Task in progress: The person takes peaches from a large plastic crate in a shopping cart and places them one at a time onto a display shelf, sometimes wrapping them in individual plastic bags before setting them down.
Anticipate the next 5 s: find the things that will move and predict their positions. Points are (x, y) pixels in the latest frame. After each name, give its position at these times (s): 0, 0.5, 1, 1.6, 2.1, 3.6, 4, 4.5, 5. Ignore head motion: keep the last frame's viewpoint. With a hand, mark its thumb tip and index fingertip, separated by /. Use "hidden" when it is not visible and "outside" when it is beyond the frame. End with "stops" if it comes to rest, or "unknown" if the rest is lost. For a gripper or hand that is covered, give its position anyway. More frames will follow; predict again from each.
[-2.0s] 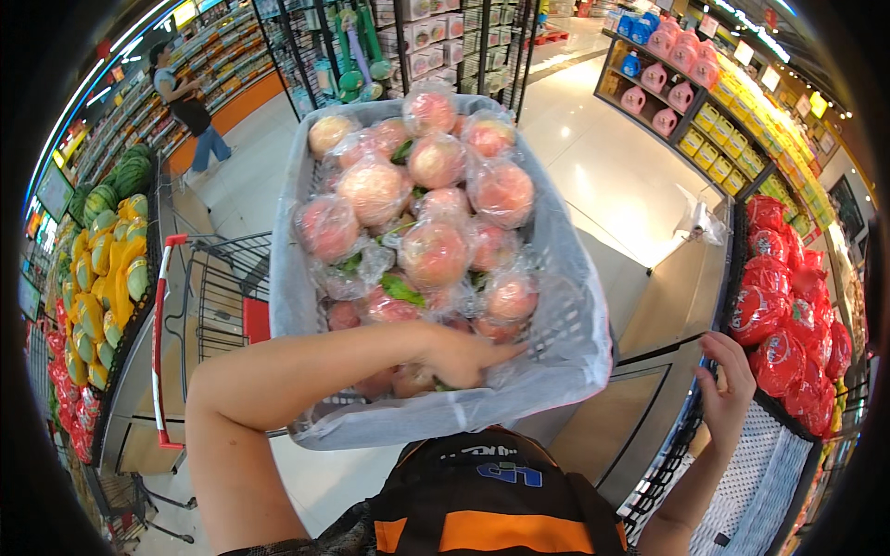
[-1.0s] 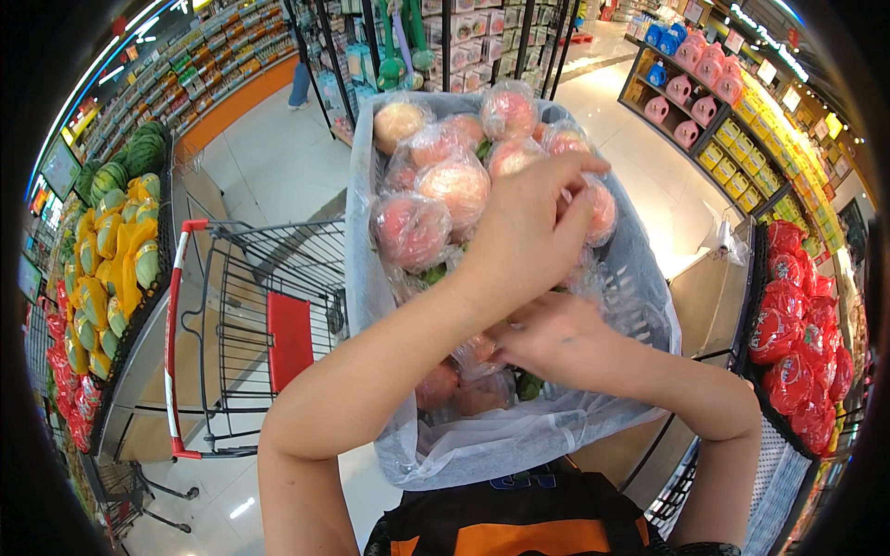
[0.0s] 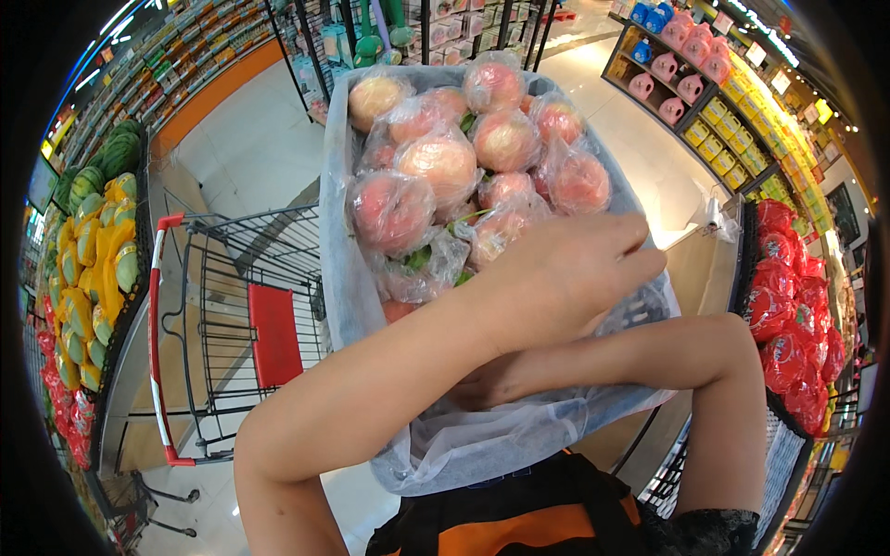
pink-red peach: (494, 85) (494, 85) (472, 87) (560, 186) (569, 193) (581, 248) (588, 261) (570, 227) (585, 215)
clear plastic bag: (494, 81) (494, 81) (471, 84) (565, 178) (578, 188) (598, 235) (616, 239) (598, 235) (619, 226)
left hand: (610, 286)/(649, 264) (608, 308)/(663, 286) (598, 262)/(630, 242) (576, 188)/(543, 140) (568, 179)/(563, 160) (572, 203)/(592, 213) (574, 199)/(593, 223) (584, 250)/(561, 177) (610, 229)/(574, 159)
right hand: (469, 400)/(456, 389) (565, 180)/(553, 161) (457, 113)/(469, 65) (585, 165)/(578, 152) (624, 200)/(632, 205) (635, 235)/(635, 203) (650, 223)/(626, 217) (630, 253)/(643, 226) (644, 258)/(651, 209)

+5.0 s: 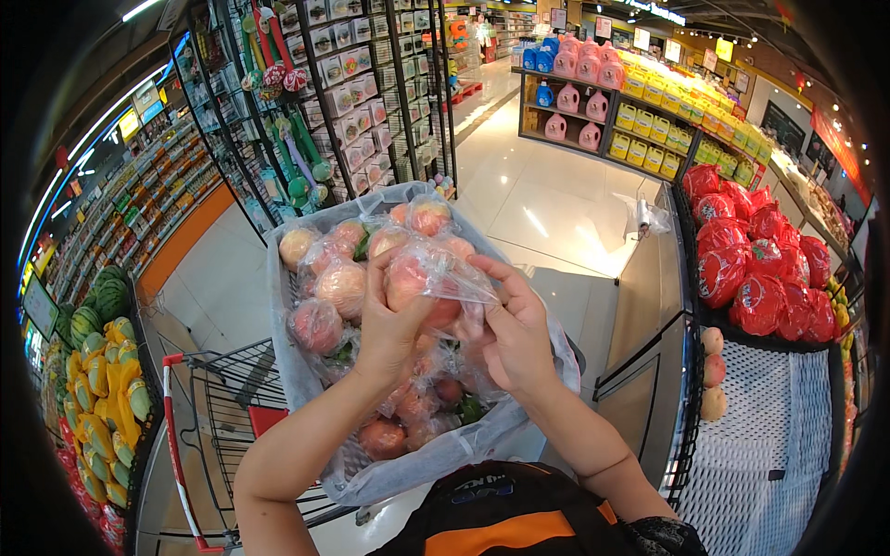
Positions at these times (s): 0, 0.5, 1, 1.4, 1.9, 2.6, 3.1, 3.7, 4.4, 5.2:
pink-red peach: (421, 288) (407, 301) (464, 324) (587, 339) (713, 439) hidden hidden hidden hidden (706, 434)
yellow-pink peach: (416, 333) (416, 333) (416, 333) (416, 333) (416, 333) (416, 333) (416, 333) (410, 334) (403, 335) (437, 298)
clear plastic bag: (448, 285) (475, 291) (403, 362) (444, 350) (442, 369) (479, 401) (480, 395) (461, 393) (459, 405) hidden
clear plastic bag: (416, 333) (416, 333) (416, 333) (416, 333) (416, 333) (416, 333) (416, 333) (408, 334) (400, 335) (442, 302)
left hand: (438, 290)/(410, 252) (349, 267)/(416, 261) (415, 282)/(449, 290) (428, 320)/(440, 323) (437, 362)/(449, 350) (470, 429)/(475, 408) (451, 432)/(473, 416) (424, 282)/(431, 258) (383, 258)/(377, 231) (456, 316)/(439, 270)
right hand: (474, 299)/(473, 261) (522, 276)/(508, 256) (442, 368)/(471, 286) (601, 373)/(592, 301) (703, 438)/(738, 429) (688, 370)/(696, 345) (484, 392)/(465, 390) (476, 374)/(468, 367) (432, 354)/(398, 307) (486, 276)/(494, 262)

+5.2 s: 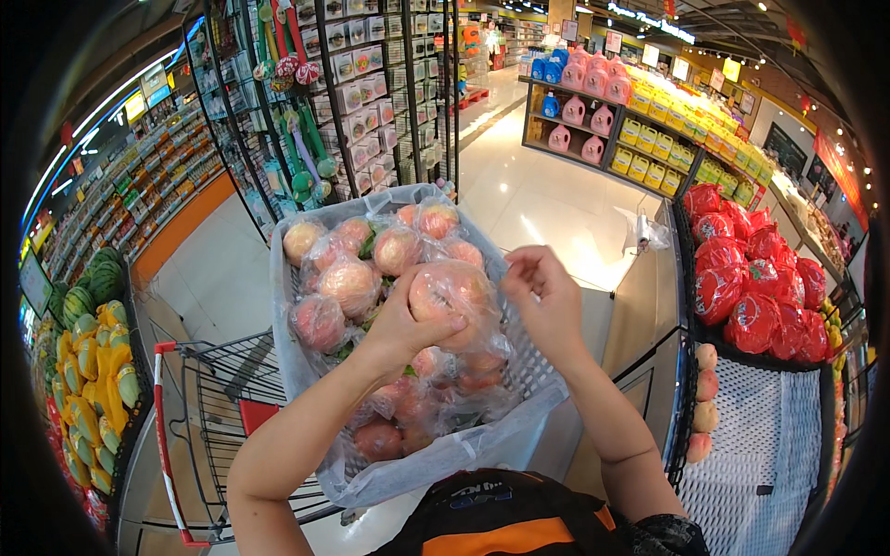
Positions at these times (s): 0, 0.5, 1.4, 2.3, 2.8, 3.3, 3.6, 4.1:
yellow-pink peach: (449, 300) (448, 309) (437, 303) (463, 318) (449, 315) (456, 308) (473, 322) (589, 335)
clear plastic bag: (456, 304) (462, 312) (450, 300) (479, 306) (464, 378) (434, 285) (429, 286) (444, 362)
left hand: (465, 320)/(448, 272) (462, 312)/(446, 276) (464, 305)/(433, 273) (434, 285)/(466, 287) (419, 298)/(451, 268) (418, 281)/(442, 268) (423, 284)/(446, 279) (454, 350)/(447, 356)
right hand: (495, 281)/(503, 267) (491, 300)/(496, 304) (488, 291)/(501, 288) (520, 254)/(514, 241) (474, 331)/(459, 299) (472, 360)/(482, 276) (470, 366)/(485, 281) (570, 371)/(616, 309)

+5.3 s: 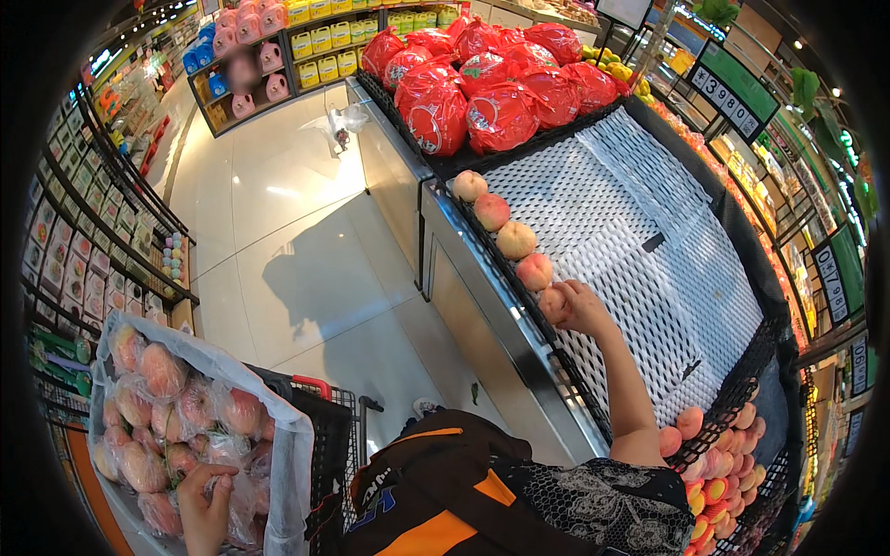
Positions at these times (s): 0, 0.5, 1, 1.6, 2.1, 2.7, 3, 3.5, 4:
large pale peach: (143, 467) (143, 467) (143, 467) (143, 467) (143, 467) (146, 473) (149, 464) (146, 441) (133, 437)
clear plastic bag: (229, 466) (257, 490) (252, 451) (300, 436) hidden hidden hidden hidden hidden
clear plastic bag: (143, 464) (143, 464) (143, 464) (143, 464) (143, 464) (146, 472) (149, 465) (146, 440) (132, 432)
left hand: (224, 481)/(229, 479) (256, 500)/(255, 482) (254, 463)/(246, 423) (201, 437)/(206, 423) (206, 473)/(183, 456) (166, 463)/(131, 447) (197, 463)/(174, 445) (157, 448)/(133, 431) (130, 441)/(109, 424)
right hand: (559, 327)/(555, 287) (570, 324)/(566, 280) (390, 323)/(356, 306) (326, 430)/(321, 425) (220, 456)/(217, 453) (167, 462)/(126, 472) (173, 464)/(129, 455) (165, 444)/(130, 421) (162, 466)/(136, 446)

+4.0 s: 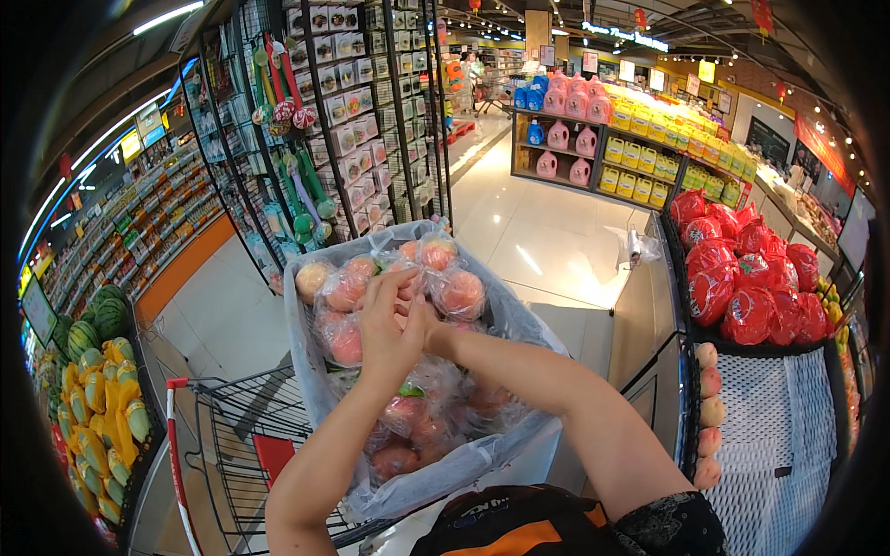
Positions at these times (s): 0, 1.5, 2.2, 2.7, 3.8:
large pale peach: (403, 299) (442, 309) (446, 325) (440, 322) (457, 335)
clear plastic bag: (403, 296) (446, 307) (452, 325) (450, 324) (486, 345)
left hand: (415, 299)/(413, 273) (456, 341)/(418, 278) (420, 317)/(427, 296) (441, 327)/(416, 290) (395, 332)/(424, 318)
right hand: (377, 335)/(368, 303) (475, 331)/(488, 313) (472, 309)/(473, 314) (473, 331)/(481, 310) (517, 311)/(507, 305)

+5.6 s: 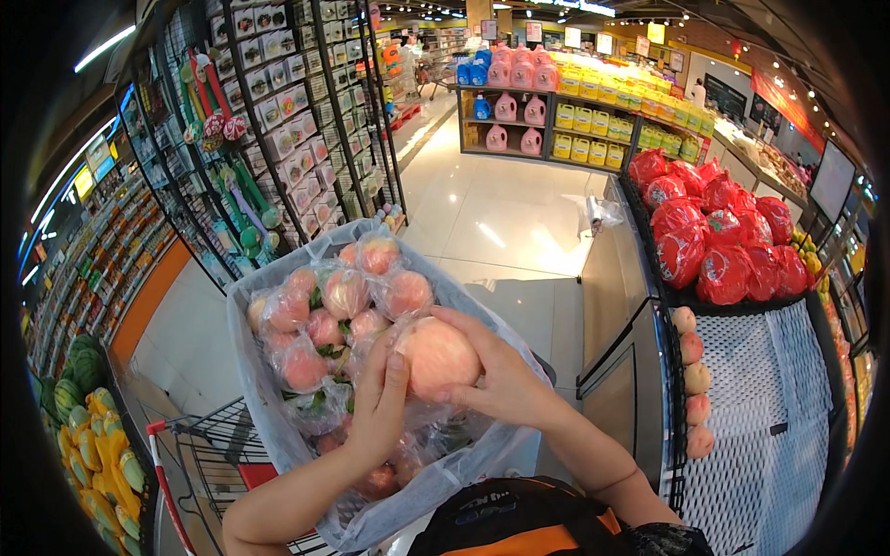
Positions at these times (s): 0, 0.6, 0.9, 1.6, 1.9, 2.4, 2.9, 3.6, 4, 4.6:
large pale peach: (437, 359) (695, 410) (714, 470) (692, 476) hidden hidden hidden hidden hidden hidden
clear plastic bag: (403, 375) (389, 386) (394, 391) (457, 412) (479, 423) (453, 418) (447, 426) (447, 426) hidden hidden
left hand: (394, 354)/(407, 327) (388, 375)/(386, 359) (405, 384)/(395, 366) (455, 405)/(457, 383) (467, 458)/(471, 449) (447, 405)/(453, 389) (430, 381)/(418, 343) (412, 383)/(420, 351) (420, 380)/(426, 365) (410, 381)/(420, 362)
right hand: (433, 404)/(436, 311) (667, 431)/(699, 401) (693, 479)/(721, 470) (719, 411)/(725, 401) (564, 367)/(557, 352) (446, 347)/(441, 336) (405, 332)/(400, 316) (472, 390)/(434, 369) (454, 390)/(434, 370) (474, 415)/(441, 407)

